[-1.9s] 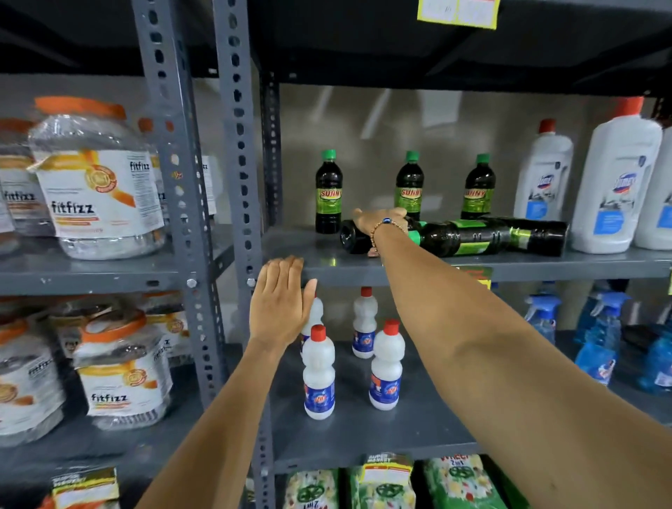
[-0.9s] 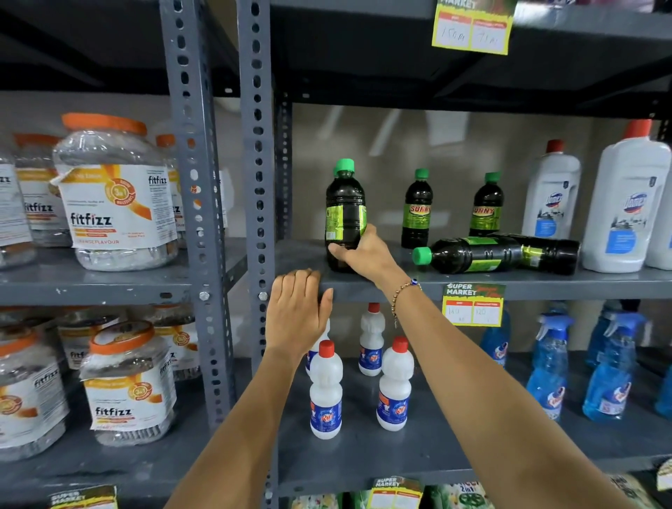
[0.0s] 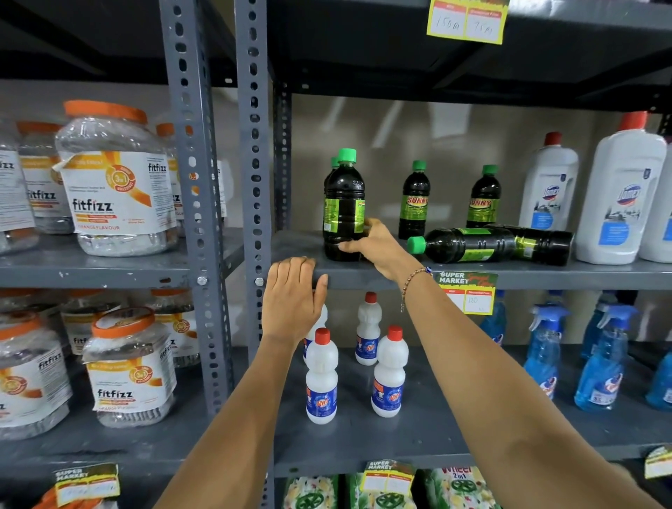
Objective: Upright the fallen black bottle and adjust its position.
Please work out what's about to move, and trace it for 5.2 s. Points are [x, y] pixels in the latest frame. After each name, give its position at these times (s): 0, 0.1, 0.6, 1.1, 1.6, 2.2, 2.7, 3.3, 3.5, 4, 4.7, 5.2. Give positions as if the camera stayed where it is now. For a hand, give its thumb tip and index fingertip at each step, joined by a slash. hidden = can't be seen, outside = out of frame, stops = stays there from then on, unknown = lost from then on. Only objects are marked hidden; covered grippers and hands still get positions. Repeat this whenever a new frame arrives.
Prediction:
left hand: [321, 276]/[307, 267] [321, 275]/[307, 267] [320, 274]/[307, 267] [321, 275]/[308, 267] [321, 275]/[307, 267] [320, 276]/[307, 267] [321, 275]/[308, 267] [321, 276]/[308, 267] [321, 275]/[308, 266] [322, 275]/[310, 268] [343, 245]/[326, 230] [340, 245]/[327, 226]
right hand: [339, 250]/[358, 226] [335, 249]/[360, 226] [334, 249]/[345, 233] [333, 252]/[347, 232] [328, 249]/[354, 228] [331, 256]/[357, 231] [333, 256]/[351, 234] [334, 255]/[344, 235] [332, 254]/[348, 235] [331, 251]/[354, 232] [350, 253]/[347, 233] [349, 252]/[347, 234]

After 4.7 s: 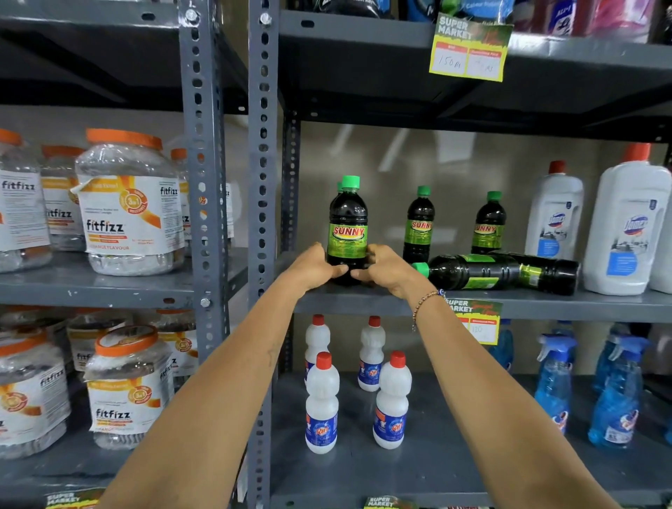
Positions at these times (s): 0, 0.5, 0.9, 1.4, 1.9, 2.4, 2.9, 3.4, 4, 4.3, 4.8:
black Sunny bottle with green cap: [469, 272] [469, 272] [469, 272] [469, 272] [469, 272] [469, 272] [469, 229] [453, 235] stops
left hand: [346, 269]/[330, 253] [343, 269]/[331, 250] [344, 274]/[328, 251] [347, 273]/[321, 251] [431, 287]/[418, 287] [419, 301]/[397, 300] [417, 299]/[398, 293] stops
right hand: [353, 277]/[351, 257] [352, 276]/[351, 257] [356, 281]/[350, 262] [359, 283]/[355, 263] [459, 263]/[441, 244] [476, 292]/[451, 251] [457, 237]/[476, 222] [440, 273]/[457, 248] [442, 272]/[456, 255] [438, 272]/[459, 252] [444, 273]/[454, 257]

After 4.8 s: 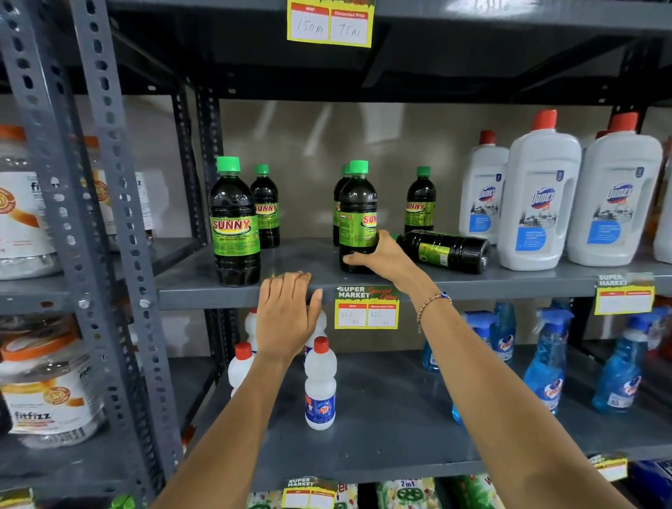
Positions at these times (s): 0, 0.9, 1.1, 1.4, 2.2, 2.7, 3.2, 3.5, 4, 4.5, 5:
left hand: [315, 289]/[302, 280] [314, 290]/[302, 280] [314, 289]/[302, 280] [315, 290]/[303, 281] [353, 256]/[335, 239] [358, 257]/[345, 242] [359, 264]/[344, 244] [358, 266]/[341, 247] [361, 268]/[341, 248] [384, 250]/[379, 260] [428, 267]/[412, 269]
right hand: [345, 259]/[363, 240] [347, 268]/[362, 242] [341, 262]/[367, 236] [348, 267]/[356, 242] [355, 261]/[369, 237] [360, 259]/[362, 241] [366, 264]/[360, 244] [363, 266]/[359, 244] [367, 267]/[362, 244] [401, 250]/[397, 240] [446, 231]/[456, 226]

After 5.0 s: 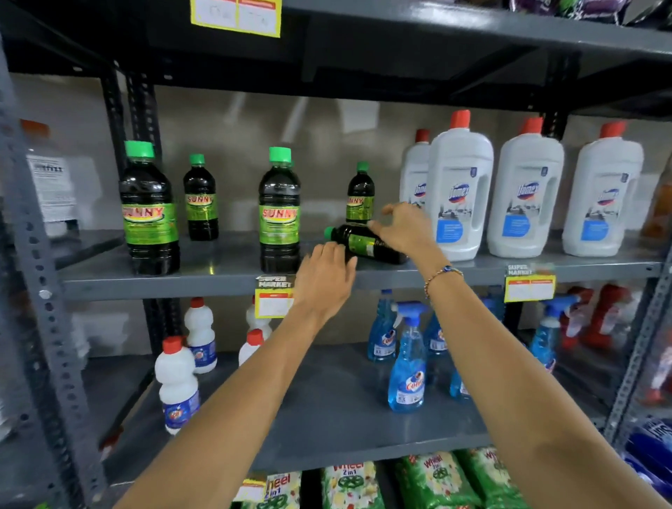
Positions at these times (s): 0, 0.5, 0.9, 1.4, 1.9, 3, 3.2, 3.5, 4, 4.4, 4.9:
black Sunny bottle with green cap: [368, 242] [374, 243] [391, 207] [388, 210] [387, 211] stops
left hand: [350, 256]/[339, 260] [345, 257]/[340, 263] [344, 259]/[341, 263] [342, 259]/[343, 262] [347, 268]/[342, 262] [347, 272]/[339, 265] [347, 272]/[340, 265] [347, 272]/[340, 266] [347, 273]/[340, 266] [348, 273]/[341, 266] [362, 248]/[351, 253]
right hand: [369, 223]/[382, 219] [357, 256]/[379, 240] [374, 215]/[393, 219] [370, 242]/[390, 222] [376, 244]/[394, 224] [373, 247]/[393, 225] [376, 246]/[396, 223] [370, 247]/[390, 226] [371, 250]/[382, 233] [365, 249]/[386, 231] [384, 232]/[391, 229]

